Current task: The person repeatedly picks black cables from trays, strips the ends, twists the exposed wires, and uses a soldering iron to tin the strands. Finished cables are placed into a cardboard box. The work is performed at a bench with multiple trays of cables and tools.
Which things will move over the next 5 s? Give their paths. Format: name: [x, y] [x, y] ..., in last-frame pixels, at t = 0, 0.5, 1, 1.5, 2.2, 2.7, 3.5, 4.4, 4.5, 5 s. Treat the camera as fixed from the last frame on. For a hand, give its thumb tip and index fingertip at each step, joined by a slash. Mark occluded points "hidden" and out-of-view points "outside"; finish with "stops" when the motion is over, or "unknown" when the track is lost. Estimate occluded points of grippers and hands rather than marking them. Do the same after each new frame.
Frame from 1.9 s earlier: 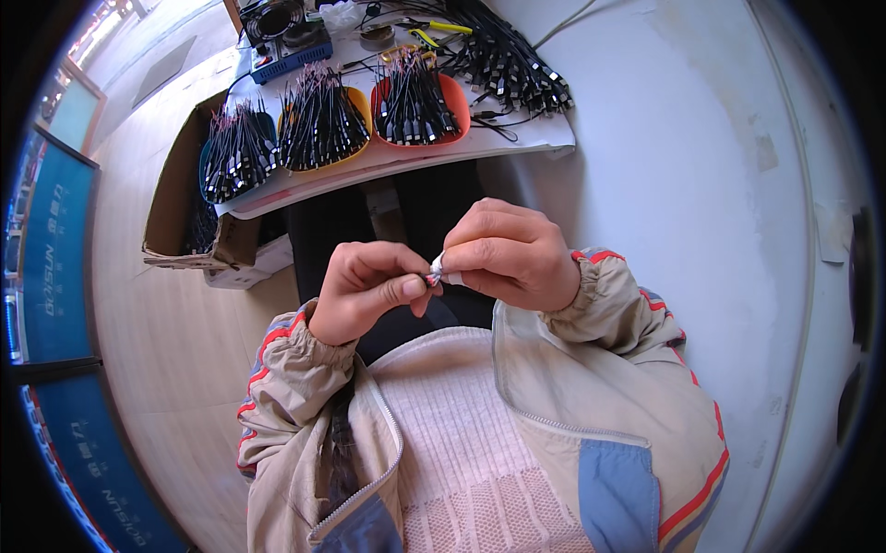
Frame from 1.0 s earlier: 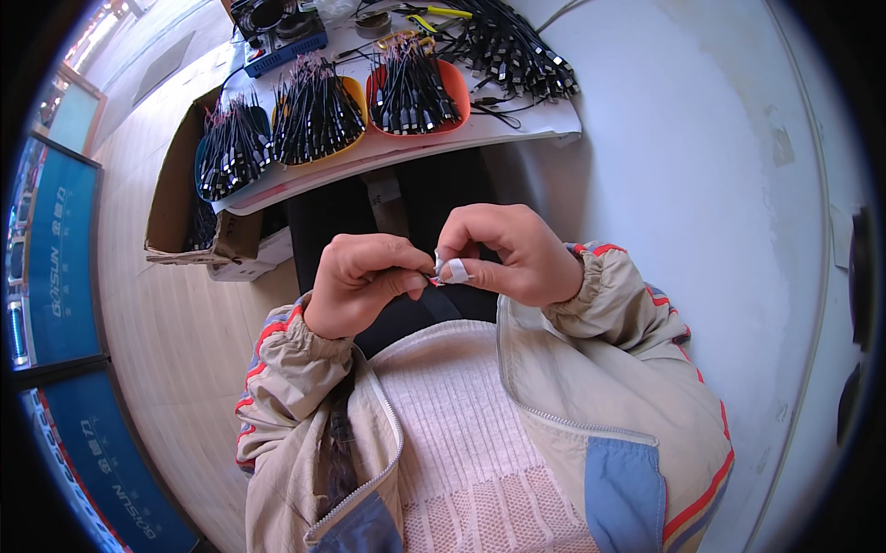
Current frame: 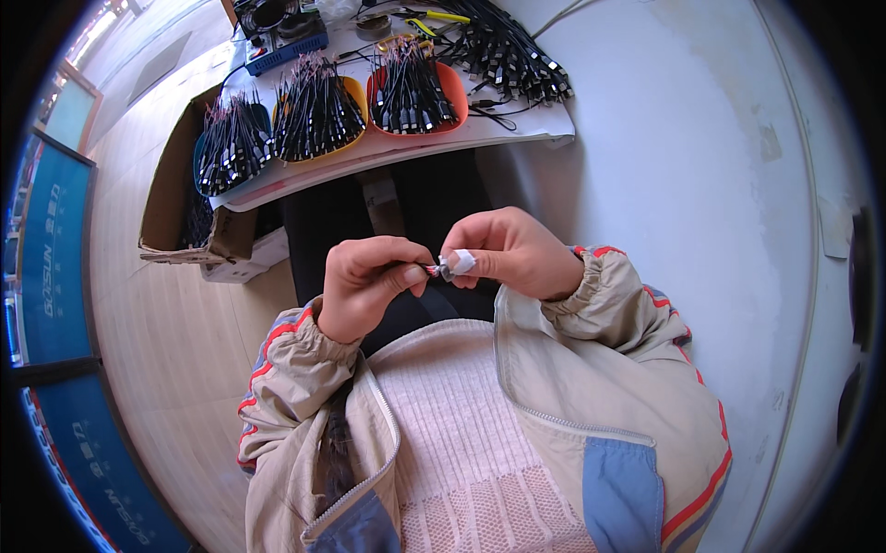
black multi-head cable: [432, 270] [437, 288] [435, 269] [440, 214] outside [374, 25] [352, 23] [290, 37] [291, 39] [278, 22]
left hand: [423, 271]/[428, 266] [423, 285]/[443, 281] [427, 277]/[436, 267] [431, 222]/[439, 212] outside [358, 34]/[361, 34] [345, 26]/[343, 24] [275, 44]/[278, 44] [275, 44]/[278, 45] [272, 24]/[273, 22]
right hand: [456, 262]/[443, 262] [457, 283]/[458, 269] [453, 273]/[453, 251] [448, 215]/[456, 200] [458, 68]/[445, 70] [457, 99]/[443, 89] [448, 106]/[439, 100] [441, 115]/[429, 114] [441, 116]/[429, 114] [440, 122]/[429, 118]

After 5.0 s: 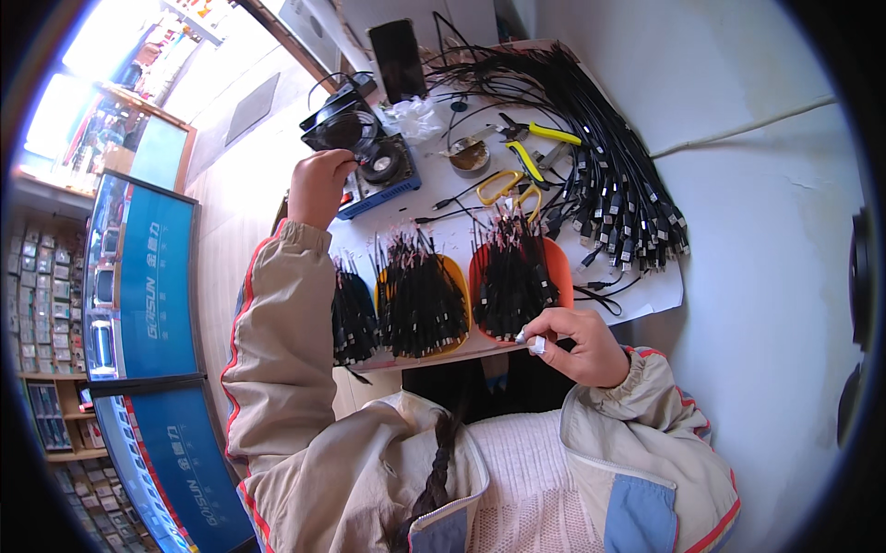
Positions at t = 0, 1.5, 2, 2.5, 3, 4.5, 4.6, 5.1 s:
black multi-head cable: [356, 160] [204, 297] hidden hidden hidden hidden hidden hidden
short black cable: hidden hidden hidden [376, 288] [361, 357] [393, 377] [389, 371] [387, 364]
left hand: [350, 165]/[350, 159] [177, 268]/[179, 261] [259, 235]/[249, 221] [299, 325]/[295, 309] [330, 335]/[334, 315] [384, 383]/[392, 370] [380, 376]/[387, 363] [378, 369]/[386, 357]
right hand: [538, 346]/[528, 336] [452, 404]/[441, 395] [373, 312]/[383, 303] [369, 284]/[381, 280] [362, 354]/[373, 348] [448, 319]/[454, 311] [453, 272]/[461, 266] [442, 238]/[452, 232]

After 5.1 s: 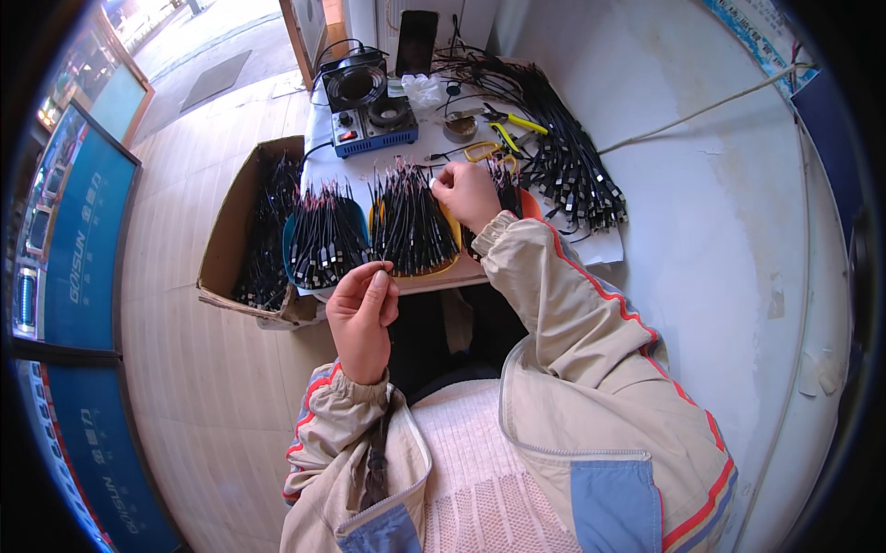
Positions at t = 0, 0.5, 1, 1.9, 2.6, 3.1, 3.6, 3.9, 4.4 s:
short black cable: [389, 271] [436, 258] [471, 273] [470, 268] [472, 277] [484, 276] [513, 295] [524, 309] [526, 322]
short black cable: [433, 191] [443, 283] [474, 280] hidden hidden hidden hidden hidden hidden
short black cable: hidden hidden hidden hidden [509, 213] [497, 277] [514, 298] hidden hidden
left hand: [379, 275]/[387, 264] [421, 262]/[428, 242] [464, 280]/[470, 267] [467, 276]/[474, 274] [469, 284]/[475, 283] [479, 260]/[488, 258] [508, 301]/[514, 292] [524, 317]/[528, 306] [519, 326]/[528, 324]
right hand: [432, 183]/[439, 181] [447, 274]/[449, 267] [483, 273]/[483, 262] [512, 214]/[515, 214] [507, 210]/[518, 211] [512, 278]/[513, 277] [531, 314]/[532, 304] [536, 309]/[542, 299] [549, 315]/[542, 313]

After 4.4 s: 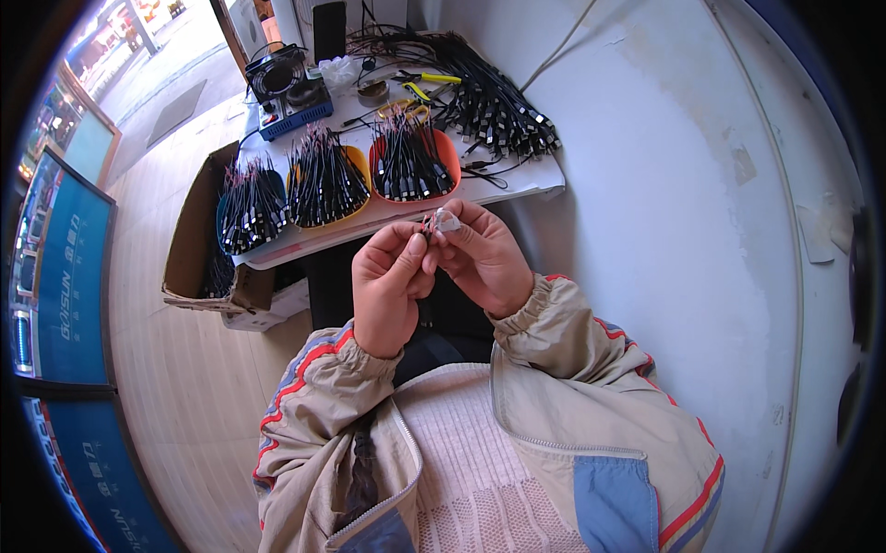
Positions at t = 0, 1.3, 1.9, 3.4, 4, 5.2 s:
short black cable: [425, 232] [449, 257] [440, 240] [413, 216] [444, 229] [457, 261]
long black USB cable: hidden hidden [523, 103] [475, 212] [454, 226] hidden
left hand: [416, 236]/[429, 235] [441, 264]/[452, 256] [436, 244]/[444, 251] [413, 226]/[424, 217] [440, 237]/[453, 236] [447, 266]/[460, 269]
right hand: [450, 220]/[443, 221] [451, 244]/[434, 239] [528, 114]/[529, 113] [466, 224]/[470, 213] [465, 231]/[461, 221] [463, 246]/[437, 243]

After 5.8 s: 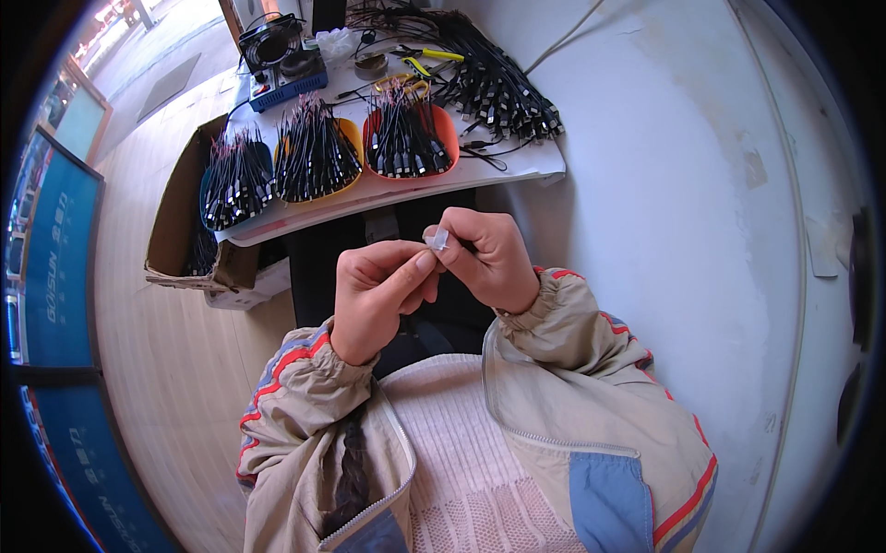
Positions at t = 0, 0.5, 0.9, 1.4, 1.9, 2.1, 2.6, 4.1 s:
short black cable: [432, 252] [433, 248] [421, 267] [430, 265] [425, 263] [430, 267] [430, 271] [422, 305]
left hand: [426, 255]/[442, 258] [419, 252]/[433, 260] [406, 270]/[421, 278] [421, 284]/[424, 264] [413, 276]/[417, 265] [414, 281]/[422, 262] [424, 285]/[430, 277] [410, 307]/[420, 300]
right hand: [432, 237]/[446, 250] [466, 207]/[463, 233] [449, 269]/[434, 241] [448, 273]/[448, 256] [452, 274]/[453, 250] [453, 274]/[453, 262] [449, 274]/[449, 254] [436, 302]/[433, 287]

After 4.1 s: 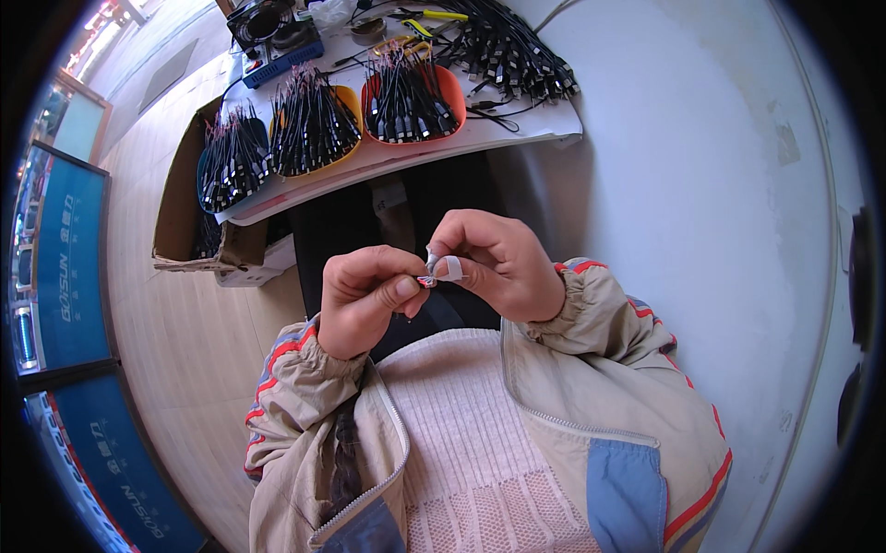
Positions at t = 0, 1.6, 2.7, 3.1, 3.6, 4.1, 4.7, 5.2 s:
short black cable: [425, 281] [424, 270] [413, 203] [384, 150] [371, 140] [380, 129] [384, 110] [410, 88]
left hand: [412, 283]/[423, 275] [415, 268]/[427, 265] [404, 217]/[412, 206] [372, 164]/[371, 147] [360, 153]/[372, 142] [360, 157]/[369, 125] [373, 122]/[381, 107] [399, 94]/[405, 93]
right hand: [439, 277]/[437, 260] [450, 266]/[442, 256] [445, 211]/[440, 181] [404, 153]/[407, 131] [393, 132]/[382, 113] [388, 124]/[386, 130] [407, 114]/[412, 83] [437, 95]/[436, 67]

